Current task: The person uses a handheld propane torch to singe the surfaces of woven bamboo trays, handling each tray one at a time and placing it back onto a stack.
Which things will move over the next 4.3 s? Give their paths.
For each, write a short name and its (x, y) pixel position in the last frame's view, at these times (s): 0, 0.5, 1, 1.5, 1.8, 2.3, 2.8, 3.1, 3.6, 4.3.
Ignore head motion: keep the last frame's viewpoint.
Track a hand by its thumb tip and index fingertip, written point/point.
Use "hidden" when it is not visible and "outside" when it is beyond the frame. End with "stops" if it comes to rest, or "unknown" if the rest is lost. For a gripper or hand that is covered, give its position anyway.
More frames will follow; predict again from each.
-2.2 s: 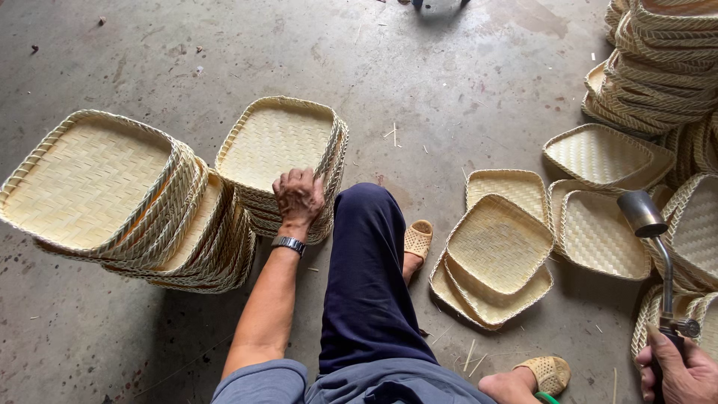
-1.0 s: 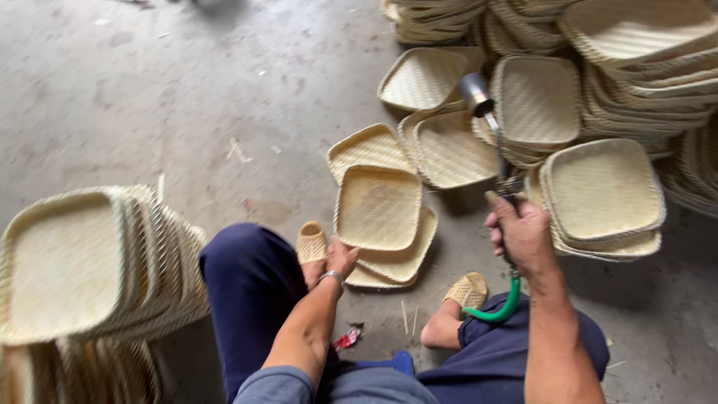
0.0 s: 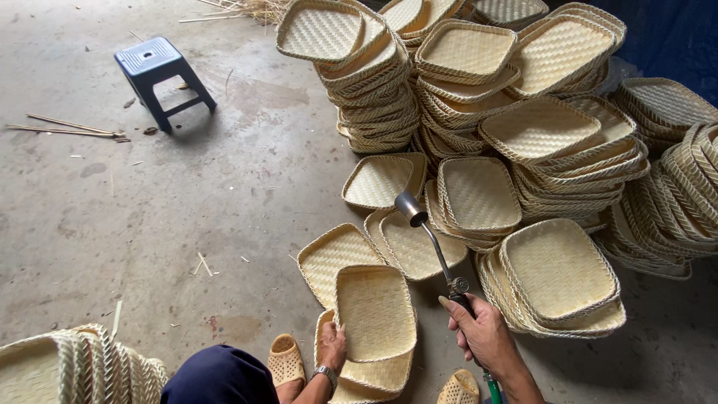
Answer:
propane torch with green hose: (447, 273) (401, 321) (379, 333) (412, 345) (396, 344) (427, 339) (421, 343) (415, 368) (409, 362) (419, 320)
square woven bamboo tray: (375, 312) (354, 268) (331, 286) (306, 291) (307, 288) (293, 278) (285, 277) (273, 269) (261, 263) (317, 287)
left hand: (342, 325)/(334, 324) (302, 287)/(306, 275) (268, 305)/(271, 287) (231, 314)/(239, 295) (233, 311)/(239, 294) (214, 312)/(223, 293) (209, 313)/(218, 294) (198, 312)/(210, 293) (188, 314)/(197, 294) (238, 336)/(253, 317)
right hand: (446, 302)/(448, 315) (419, 355)/(424, 367) (399, 373)/(406, 392) (425, 378)/(427, 395) (416, 388)/(409, 388) (438, 383)/(447, 402) (435, 387)/(448, 393) outside outside (392, 375)/(413, 368)

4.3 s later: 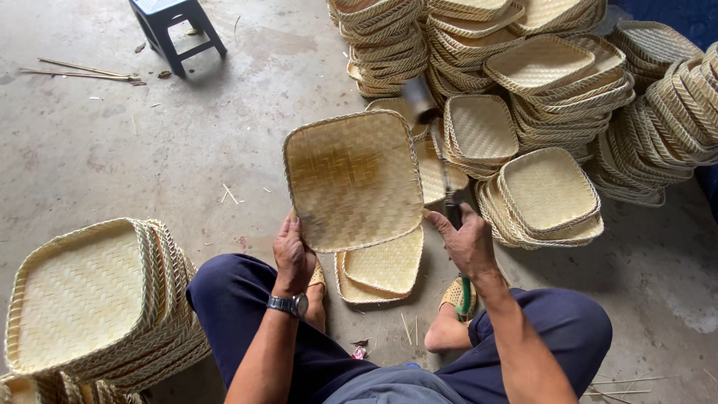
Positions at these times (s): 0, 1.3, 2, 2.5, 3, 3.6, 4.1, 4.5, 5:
propane torch with green hose: (445, 180) (487, 188) (438, 216) (425, 215) (452, 207) (447, 220) (440, 233) (421, 245) (417, 251)
square woven bamboo tray: (353, 181) (388, 237) (354, 205) (342, 198) (333, 189) (319, 173) (309, 159) (293, 150) (290, 155)
left hand: (293, 216)/(303, 204) (331, 209)/(344, 211) (301, 208)/(309, 200) (296, 202)/(301, 191) (280, 197)/(287, 188) (261, 190)/(271, 182) (252, 186)/(256, 176) (250, 192)/(248, 183) (250, 199)/(247, 189)
right hand: (426, 218)/(439, 220) (483, 218)/(492, 238) (446, 243)/(453, 255) (433, 248)/(441, 258) (459, 237)/(467, 243) (456, 246)/(471, 248) (452, 256)/(464, 267) (438, 279)/(433, 276) (435, 275)/(447, 283)

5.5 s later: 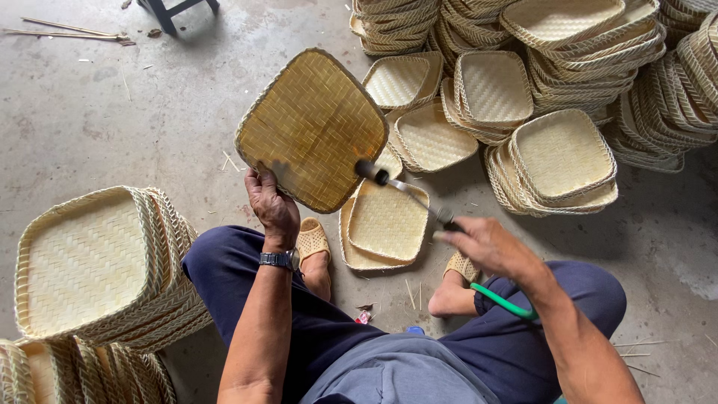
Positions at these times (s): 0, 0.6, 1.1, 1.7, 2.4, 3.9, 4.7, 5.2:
propane torch with green hose: (431, 210) (417, 195) (490, 149) (473, 146) (454, 195) (480, 199) (440, 195) (487, 155)
square woven bamboo tray: (312, 130) (356, 167) (391, 190) (427, 204) (346, 163) (306, 138) (321, 139) (362, 158)
left hand: (260, 169)/(261, 158) (295, 186)/(297, 177) (315, 201)/(326, 195) (427, 272)/(420, 238) (314, 174)/(315, 163) (240, 154)/(253, 143) (270, 173)/(275, 163) (315, 206)/(324, 195)
right hand: (445, 231)/(455, 240) (433, 221)/(440, 229) (471, 184)/(486, 192) (458, 184)/(468, 182) (464, 224)/(473, 235) (494, 225)/(507, 245) (454, 227)/(458, 239) (461, 186)/(466, 183)

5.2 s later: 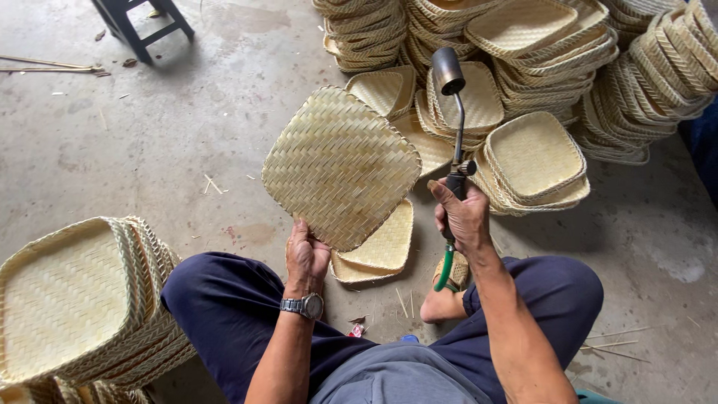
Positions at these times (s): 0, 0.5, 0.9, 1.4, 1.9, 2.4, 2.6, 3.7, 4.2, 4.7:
propane torch with green hose: (458, 157) (454, 154) (451, 164) (429, 203) (398, 238) (423, 232) (428, 222) (449, 203) (456, 197) (450, 198)
square woven bamboo tray: (341, 168) (384, 199) (382, 238) (327, 194) (299, 170) (263, 155) (265, 150) (269, 168) stops
left hand: (298, 218)/(306, 206) (330, 230)/(334, 230) (292, 205)/(312, 204) (271, 192)/(280, 195) (232, 194)/(246, 181) (187, 192)/(200, 174) (180, 186)/(195, 170) (170, 150)/(186, 152) (189, 149)/(202, 149) (179, 149)/(193, 148)
right hand: (436, 188)/(441, 186) (437, 194)/(450, 195) (445, 208)/(448, 200) (444, 226)/(451, 239) (415, 256)/(423, 262) (439, 256)/(448, 263) (440, 249)/(450, 256) (464, 223)/(476, 245) (473, 218)/(476, 236) (469, 216)/(482, 235)

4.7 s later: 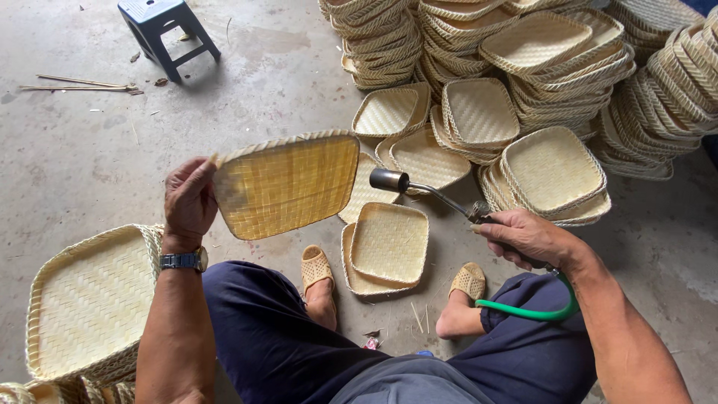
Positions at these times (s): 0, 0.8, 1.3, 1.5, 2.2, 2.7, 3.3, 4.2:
propane torch with green hose: (461, 209) (494, 161) (439, 113) (458, 123) (472, 137) (474, 159) (452, 148) (451, 151)
square woven bamboo tray: (286, 184) (144, 169) (63, 276) (59, 300) (79, 304) (58, 298) stops
square woven bamboo tray: (389, 242) (389, 242) (389, 242) (389, 242) (389, 242) (389, 242) (378, 241) (405, 248)
left hand: (204, 161)/(217, 160) (223, 207)/(225, 203) (139, 293)/(142, 288) (132, 323)/(132, 310) (157, 327)/(129, 312) (336, 221)/(330, 213) (352, 251)/(340, 250) (386, 254)/(381, 259)
right hand: (481, 227)/(494, 246) (498, 185)/(495, 196) (479, 174)/(481, 181) (485, 174)/(489, 180) (481, 185)/(487, 194) (475, 183)/(479, 190) (450, 174)/(450, 180) (447, 173)/(450, 183)

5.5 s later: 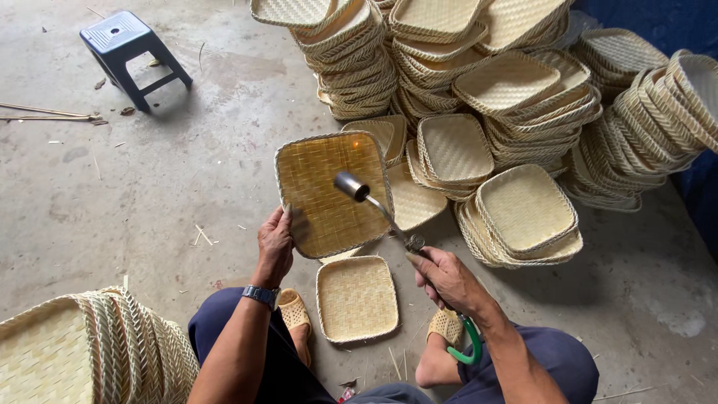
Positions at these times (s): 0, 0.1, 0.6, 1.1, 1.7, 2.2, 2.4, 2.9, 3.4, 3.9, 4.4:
propane torch with green hose: (399, 231) (409, 221) (399, 210) (434, 212) (442, 230) (415, 238) (401, 229) (397, 238) (417, 255) (428, 218) (460, 203)
square woven bamboo tray: (333, 194) (337, 192) (330, 197) (327, 196) (314, 184) (304, 177) (307, 179) (292, 173) (269, 162) (299, 180) (368, 225)
left hand: (287, 207)/(298, 200) (291, 206)/(301, 199) (290, 205)/(292, 196) (278, 204)/(281, 192) (261, 201)/(272, 190) (253, 203)/(266, 193) (257, 206)/(267, 194) (248, 206)/(258, 193) (234, 208)/(238, 196) (255, 221)/(261, 209) (333, 283)/(339, 268)
right hand: (412, 254)/(415, 268) (410, 246)/(413, 264) (409, 238)/(409, 255) (444, 234)/(448, 253) (452, 253)/(464, 275) (427, 264)/(429, 273) (409, 255)/(413, 262) (413, 266)/(418, 275) (426, 286)/(431, 300) (417, 251)/(424, 260) (425, 235)/(439, 241)

